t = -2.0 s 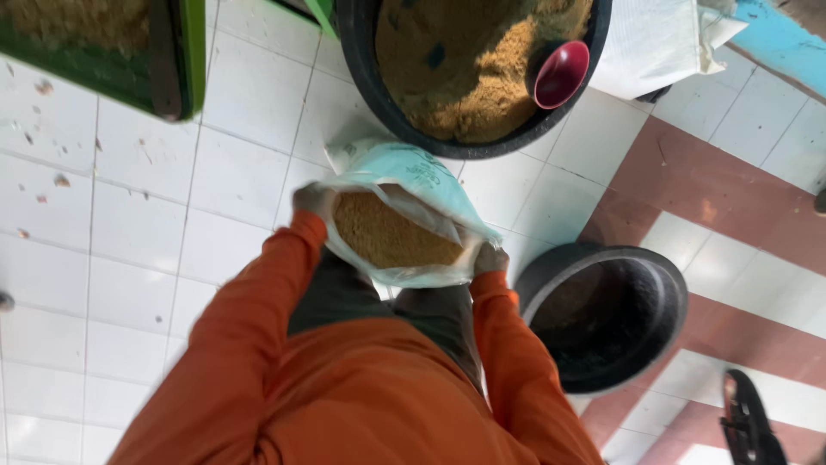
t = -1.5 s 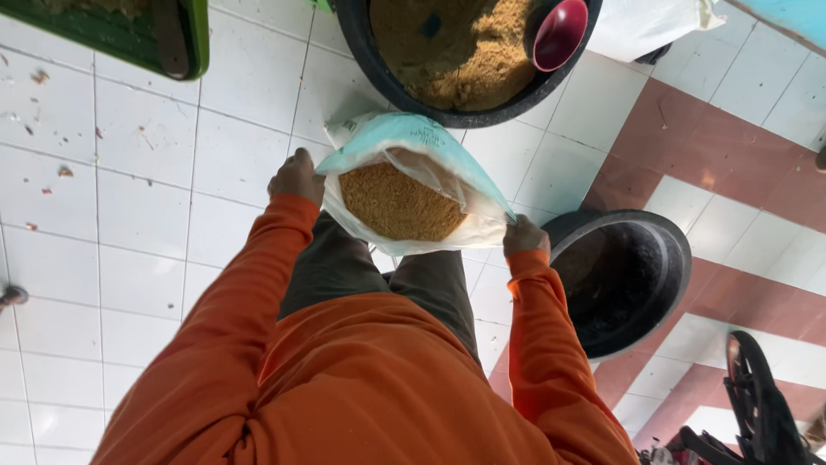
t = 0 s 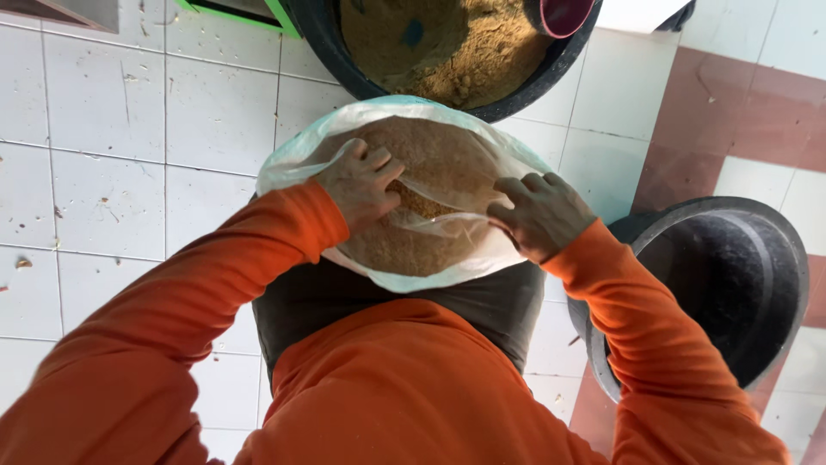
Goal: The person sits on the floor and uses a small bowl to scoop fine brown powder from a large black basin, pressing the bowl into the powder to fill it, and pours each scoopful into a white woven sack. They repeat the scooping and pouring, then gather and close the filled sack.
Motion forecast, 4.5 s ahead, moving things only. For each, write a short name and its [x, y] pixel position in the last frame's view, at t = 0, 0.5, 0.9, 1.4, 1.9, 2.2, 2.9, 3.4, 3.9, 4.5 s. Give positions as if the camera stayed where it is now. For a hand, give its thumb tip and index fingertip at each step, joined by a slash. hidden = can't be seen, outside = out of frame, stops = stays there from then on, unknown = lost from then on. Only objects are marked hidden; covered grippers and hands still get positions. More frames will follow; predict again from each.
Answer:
white woven sack with clear plastic liner: [413, 194] [406, 188] [416, 187] [408, 185] [408, 183] [410, 167] [410, 180] [405, 183] [399, 183] [398, 180]
left hand: [384, 206]/[380, 200] [404, 210]/[415, 183] [411, 202]/[414, 188] [372, 171]/[379, 170] [403, 159]/[389, 153] [422, 142]/[400, 145] [416, 153]/[397, 150] [438, 198]/[434, 177] [438, 180]/[445, 177] [444, 179]/[441, 176]
right hand: [494, 230]/[488, 209] [471, 189]/[476, 184] [466, 204]/[488, 170] [493, 176]/[494, 171] [458, 197]/[467, 166] [450, 156]/[456, 151] [458, 166]/[468, 162] [479, 159]/[482, 161] [469, 177]/[475, 159] [446, 203]/[459, 161]

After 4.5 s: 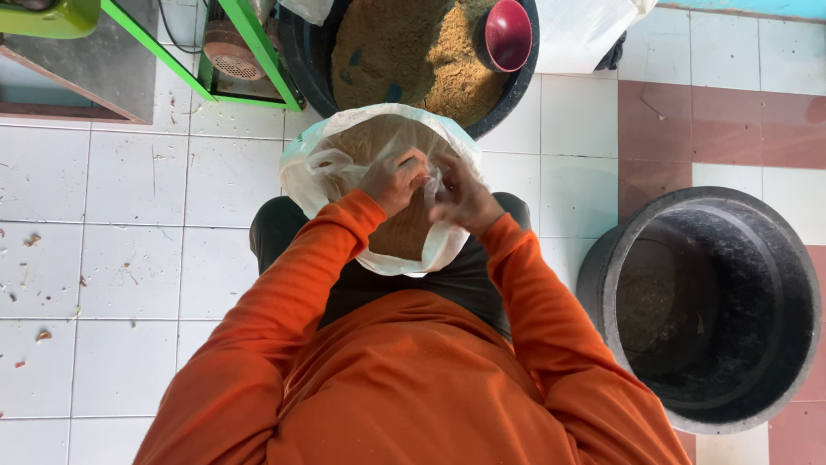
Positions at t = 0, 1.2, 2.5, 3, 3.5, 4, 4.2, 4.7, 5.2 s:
left hand: [426, 179]/[423, 175] [407, 181]/[411, 178] [370, 182]/[369, 152] [400, 178]/[403, 173] [411, 223]/[387, 145] [418, 181]/[413, 129] [417, 186]/[420, 140] [415, 176]/[418, 134] [418, 200]/[375, 120]
right hand: [433, 207]/[439, 169] [411, 202]/[423, 160] [403, 181]/[411, 168] [401, 187]/[409, 162] [390, 169]/[402, 163] [390, 177]/[403, 174] [408, 191]/[423, 167] [418, 201]/[422, 166] [406, 182]/[406, 166]

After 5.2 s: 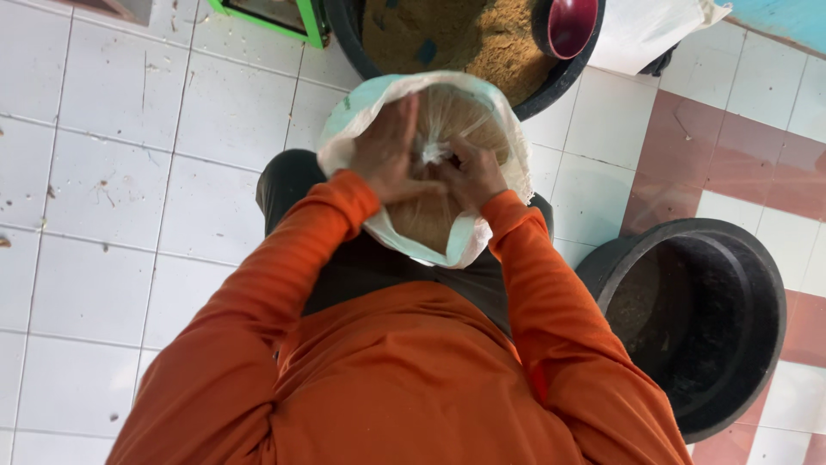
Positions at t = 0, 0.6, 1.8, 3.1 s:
white woven sack with clear plastic liner: [429, 165] [434, 167] [425, 172] [218, 137]
left hand: [450, 190]/[420, 91] [450, 182]/[477, 125] [454, 196]/[491, 173] outside
right hand: [437, 165]/[440, 148] [439, 172]/[439, 165] [487, 176]/[471, 181] [53, 6]/outside

